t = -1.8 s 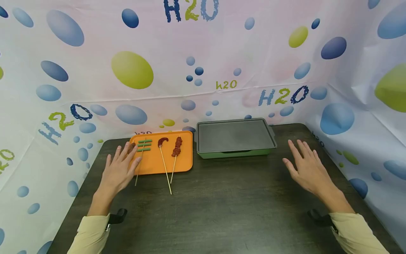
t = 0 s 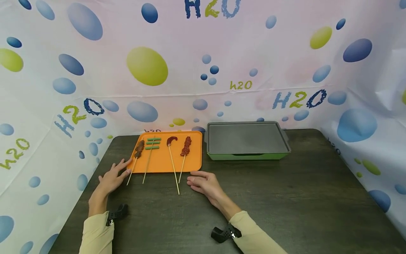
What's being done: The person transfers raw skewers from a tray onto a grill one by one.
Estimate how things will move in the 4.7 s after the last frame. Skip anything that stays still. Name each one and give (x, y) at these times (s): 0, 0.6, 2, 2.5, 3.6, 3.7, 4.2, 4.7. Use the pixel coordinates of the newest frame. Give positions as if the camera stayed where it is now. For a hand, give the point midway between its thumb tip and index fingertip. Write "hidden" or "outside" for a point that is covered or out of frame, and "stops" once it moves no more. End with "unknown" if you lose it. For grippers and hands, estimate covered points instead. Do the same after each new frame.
red meat chunk skewer: (185, 151) (185, 151) (210, 136) (219, 137) stops
right hand: (191, 176) (181, 173) (212, 162) (220, 161) (195, 171) (190, 176) (177, 181) (174, 183)

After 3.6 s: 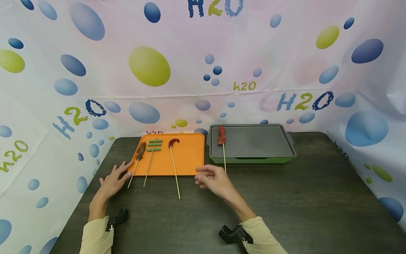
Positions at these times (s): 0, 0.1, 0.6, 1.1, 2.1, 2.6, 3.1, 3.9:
curved octopus tentacle skewer: (174, 162) (174, 162) (174, 163) (174, 163) (206, 152) (229, 149) (236, 151) (236, 151)
right hand: (196, 174) (192, 179) (179, 185) (175, 187) (208, 179) (233, 177) (241, 176) (224, 196)

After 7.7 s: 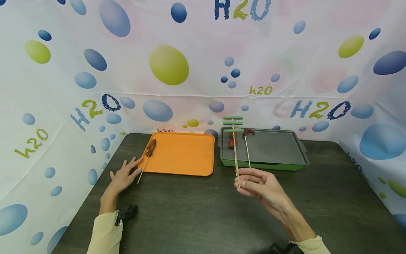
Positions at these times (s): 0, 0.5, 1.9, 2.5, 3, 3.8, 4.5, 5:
green bean skewer: (233, 131) (260, 127) (266, 141) stops
right hand: (238, 178) (264, 168) (277, 170) (256, 171) (212, 181) (163, 176) (147, 174) (145, 170)

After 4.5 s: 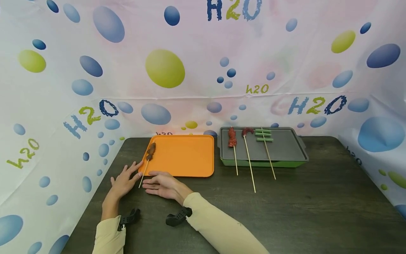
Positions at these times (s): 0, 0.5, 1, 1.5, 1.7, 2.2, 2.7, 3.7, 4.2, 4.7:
brown meat skewer: (150, 156) (151, 155) (152, 155) (161, 152) (167, 151) (187, 144) (218, 139) (277, 134) (284, 140) (284, 144)
right hand: (147, 178) (145, 174) (147, 175) (158, 176) (168, 177) (189, 177) (220, 176) (285, 165) (294, 169) (295, 171)

